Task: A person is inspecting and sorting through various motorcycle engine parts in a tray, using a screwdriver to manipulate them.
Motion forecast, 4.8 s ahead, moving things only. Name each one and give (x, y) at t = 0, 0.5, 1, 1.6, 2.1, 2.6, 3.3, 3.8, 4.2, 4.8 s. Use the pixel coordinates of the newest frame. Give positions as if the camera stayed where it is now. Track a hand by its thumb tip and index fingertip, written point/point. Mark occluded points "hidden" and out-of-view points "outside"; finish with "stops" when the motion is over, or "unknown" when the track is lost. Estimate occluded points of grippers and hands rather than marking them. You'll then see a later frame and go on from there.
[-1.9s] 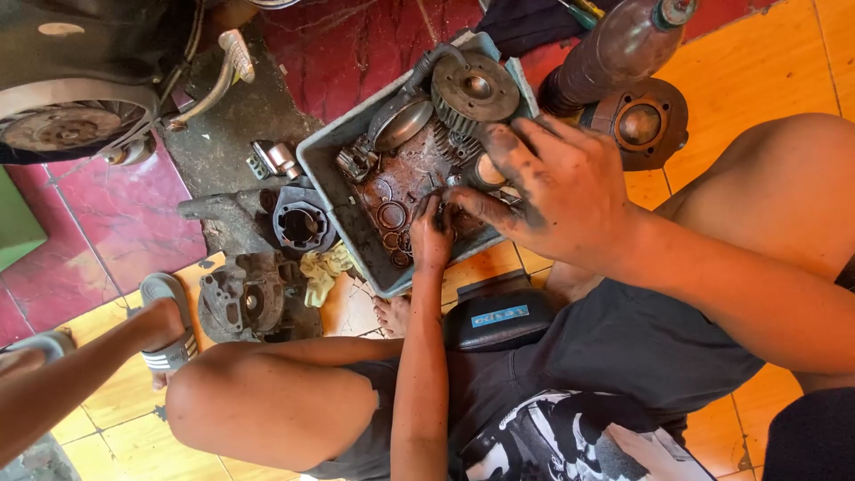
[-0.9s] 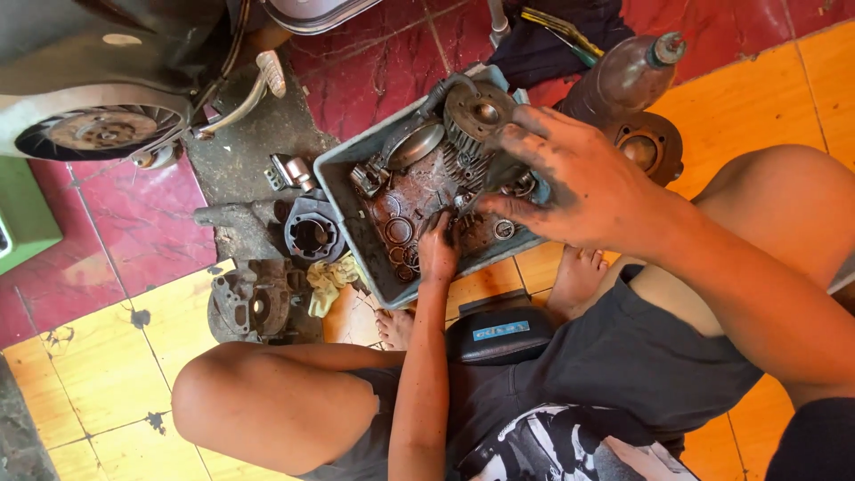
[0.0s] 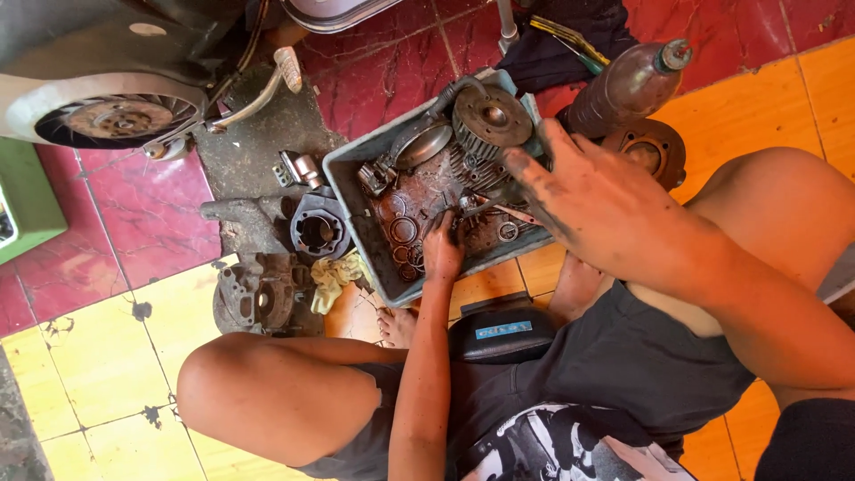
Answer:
dark-handled screwdriver: (517, 180) (524, 181) (520, 174) (523, 174) (504, 191) (511, 182) (519, 180) (514, 159) stops
right hand: (532, 203)/(510, 156) (528, 205)/(525, 148) (529, 202)/(525, 115) (504, 213)/(510, 133) (492, 231)/(487, 157) (493, 208)/(470, 135) (515, 148)/(568, 138) (486, 173)/(552, 156) (492, 183)/(473, 76) (493, 177)/(536, 151)

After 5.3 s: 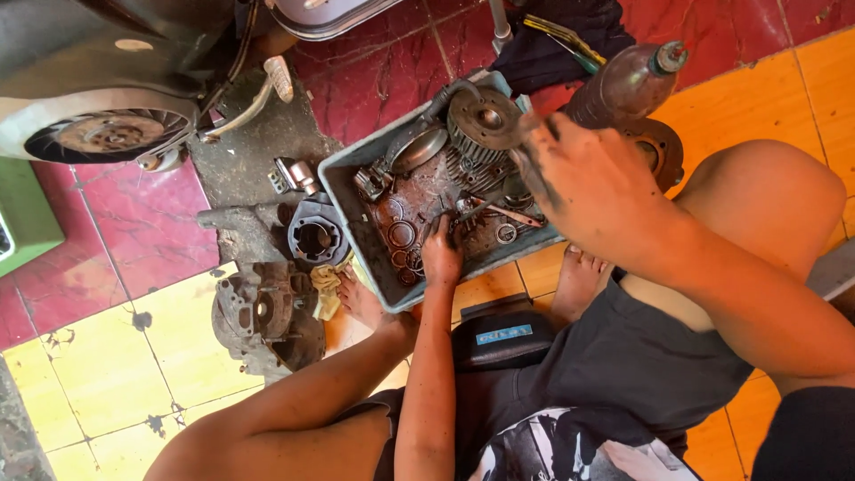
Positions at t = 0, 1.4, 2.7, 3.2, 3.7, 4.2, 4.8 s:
dark-handled screwdriver: (516, 182) (503, 191) (513, 192) (488, 197) (501, 187) (516, 193) (490, 190)
right hand: (519, 158)/(527, 138) (503, 181)/(518, 140) (504, 171)/(537, 103) (490, 235)/(516, 204) (503, 231)/(490, 141) (486, 219)/(499, 117) (469, 208)/(461, 127)

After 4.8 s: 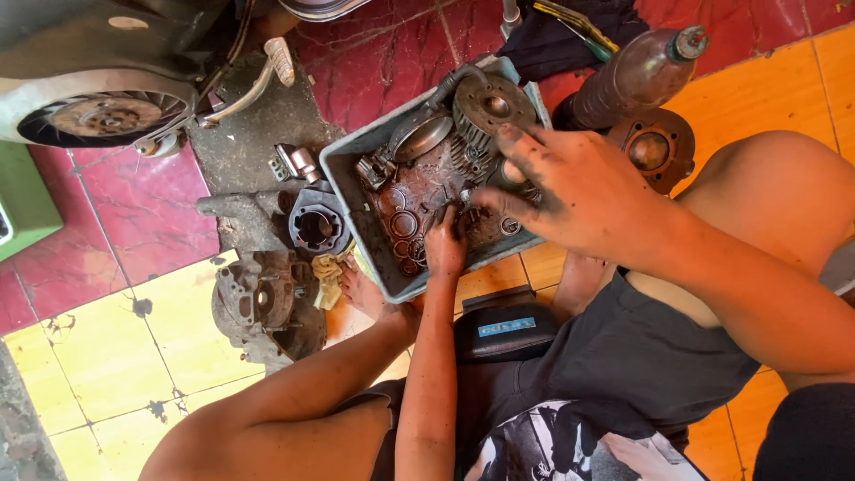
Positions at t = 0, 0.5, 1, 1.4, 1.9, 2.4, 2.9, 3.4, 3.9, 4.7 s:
dark-handled screwdriver: (500, 180) (579, 119) (577, 127) (564, 135) (544, 142) (545, 180) (571, 231) (571, 233) (560, 205) (527, 187)
left hand: (460, 217)/(458, 210) (460, 231)/(455, 219) (452, 218)/(451, 219) (464, 210)/(460, 216) (457, 215)/(456, 209) (469, 206)/(468, 202) (474, 205)/(481, 196) (458, 202)/(458, 209) (448, 223)/(444, 213) (445, 223)/(447, 219)
right hand: (478, 199)/(471, 114) (562, 111)/(595, 103) (557, 119)/(614, 119) (552, 133)/(598, 121) (543, 136)/(572, 120) (564, 173)/(600, 141) (581, 225)/(601, 195) (583, 250)/(624, 202) (568, 219)/(603, 170) (538, 200)/(540, 162)

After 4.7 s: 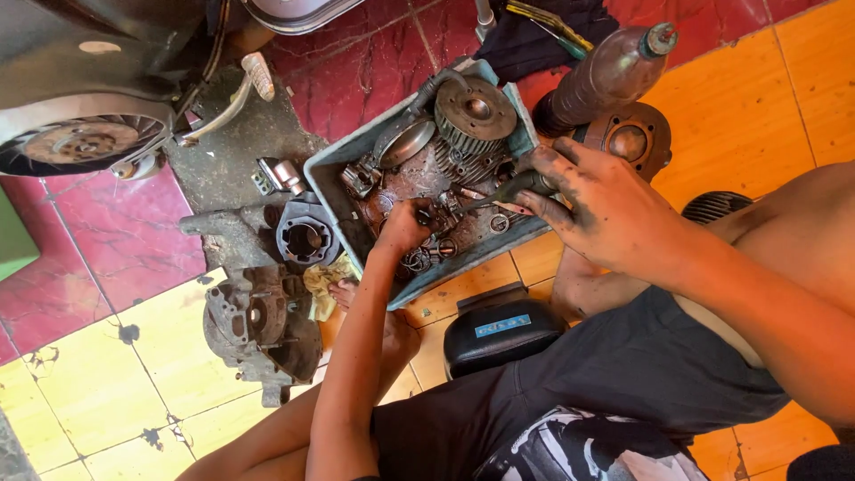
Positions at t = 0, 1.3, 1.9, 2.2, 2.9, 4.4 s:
dark-handled screwdriver: (514, 187) (508, 191) (506, 199) (503, 237) (506, 223) (483, 201)
right hand: (526, 200)/(526, 162) (545, 210)/(527, 157) (527, 213)/(513, 174) (533, 282)/(501, 236) (546, 260)/(515, 214) (445, 244)/(463, 150)

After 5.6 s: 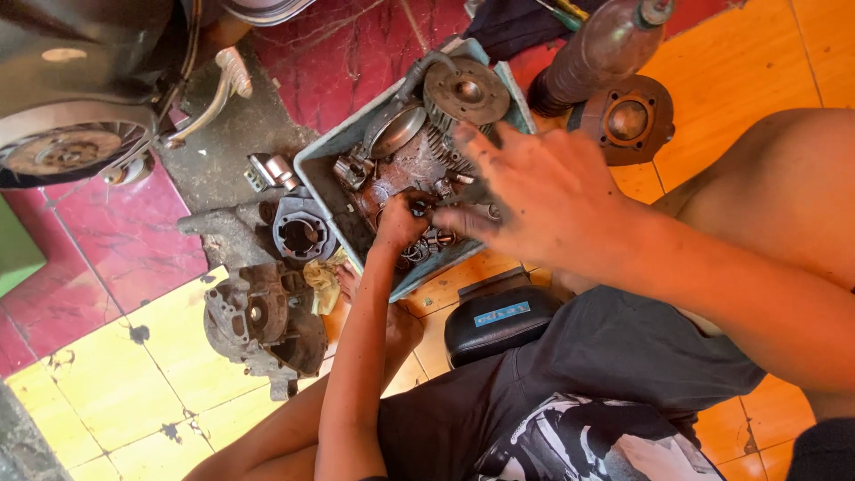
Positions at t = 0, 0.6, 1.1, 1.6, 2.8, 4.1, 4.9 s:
dark-handled screwdriver: (474, 195) (489, 178) (484, 171) (477, 179) stops
right hand: (436, 231)/(445, 108) (448, 191)/(457, 96) (467, 186)/(495, 131) (490, 199)/(471, 152) (447, 175)/(472, 93) (444, 188)/(476, 119) (445, 188)/(474, 107)

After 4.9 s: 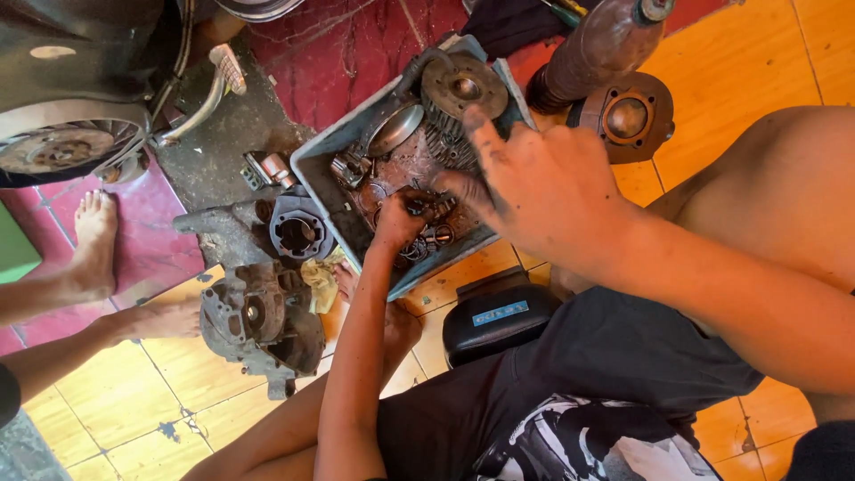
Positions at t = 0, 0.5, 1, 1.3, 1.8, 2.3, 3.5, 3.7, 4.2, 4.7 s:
dark-handled screwdriver: (474, 174) (476, 164) (475, 163) (451, 167) (442, 160) (468, 147) (478, 132) (477, 132) (476, 137) (478, 144)
small metal carburetor body: (429, 203) (430, 201) (426, 203) (420, 206) (409, 204) (412, 206) (414, 210) stops
left hand: (433, 212)/(434, 200) (432, 212)/(435, 201) (432, 213)/(435, 201) (425, 222)/(430, 198) (404, 194)/(412, 179) (416, 218)/(434, 204) (410, 219)/(434, 199) (420, 209)/(432, 204) stops
right hand: (441, 187)/(471, 104) (443, 173)/(480, 100) (444, 173)/(481, 114) (448, 190)/(443, 135) (462, 182)/(448, 122) (488, 144)/(481, 103) (507, 107)/(494, 75) (507, 104)/(494, 74) (508, 104)/(496, 74) (515, 115)/(498, 80)

